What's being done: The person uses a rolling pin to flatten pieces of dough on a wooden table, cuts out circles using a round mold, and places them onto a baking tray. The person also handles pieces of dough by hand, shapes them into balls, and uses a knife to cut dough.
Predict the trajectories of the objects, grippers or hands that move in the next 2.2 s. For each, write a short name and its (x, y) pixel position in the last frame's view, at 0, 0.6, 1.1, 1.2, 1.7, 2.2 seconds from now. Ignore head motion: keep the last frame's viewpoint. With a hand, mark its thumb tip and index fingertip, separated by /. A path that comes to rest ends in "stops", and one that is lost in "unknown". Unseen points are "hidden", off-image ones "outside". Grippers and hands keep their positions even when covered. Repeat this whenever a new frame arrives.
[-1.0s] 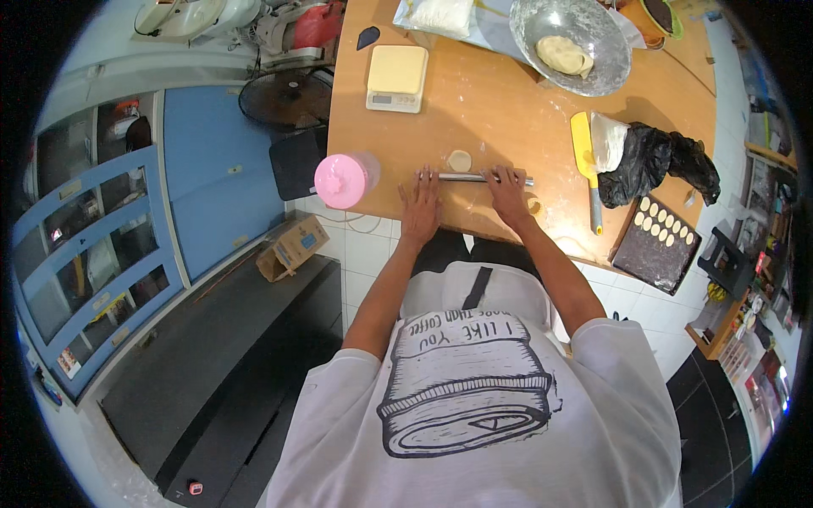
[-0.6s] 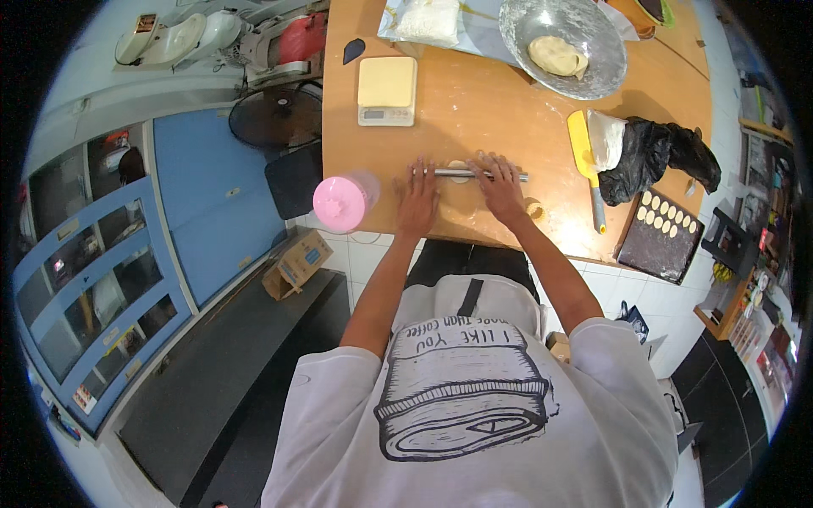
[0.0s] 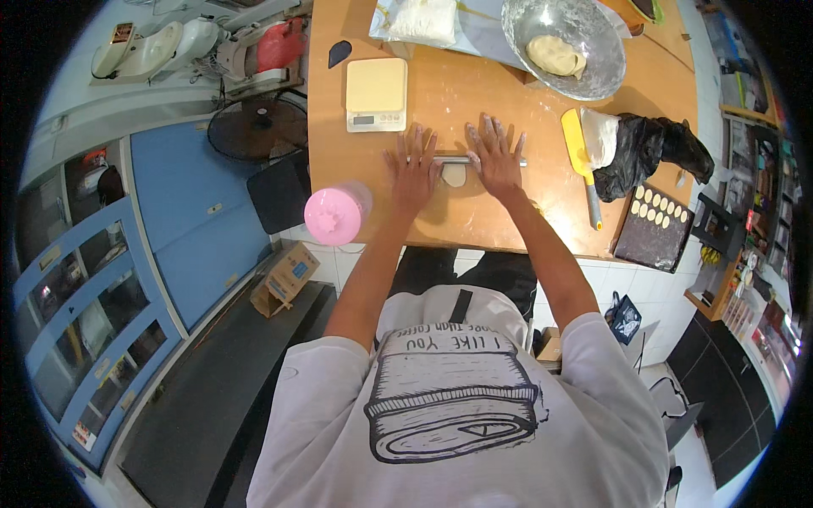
metal rolling pin: (465, 160) (466, 153) (469, 173) (467, 170) (459, 160) (450, 150)
left hand: (440, 162)/(432, 134) (422, 178)/(425, 159) (443, 209)/(428, 184) (443, 207)/(424, 182) (430, 189)/(406, 166) (413, 167)/(386, 149)
right hand: (470, 151)/(471, 124) (475, 159)/(474, 144) (474, 176)/(464, 151) (472, 174)/(459, 149) (455, 158)/(440, 127) (440, 135)/(430, 101)

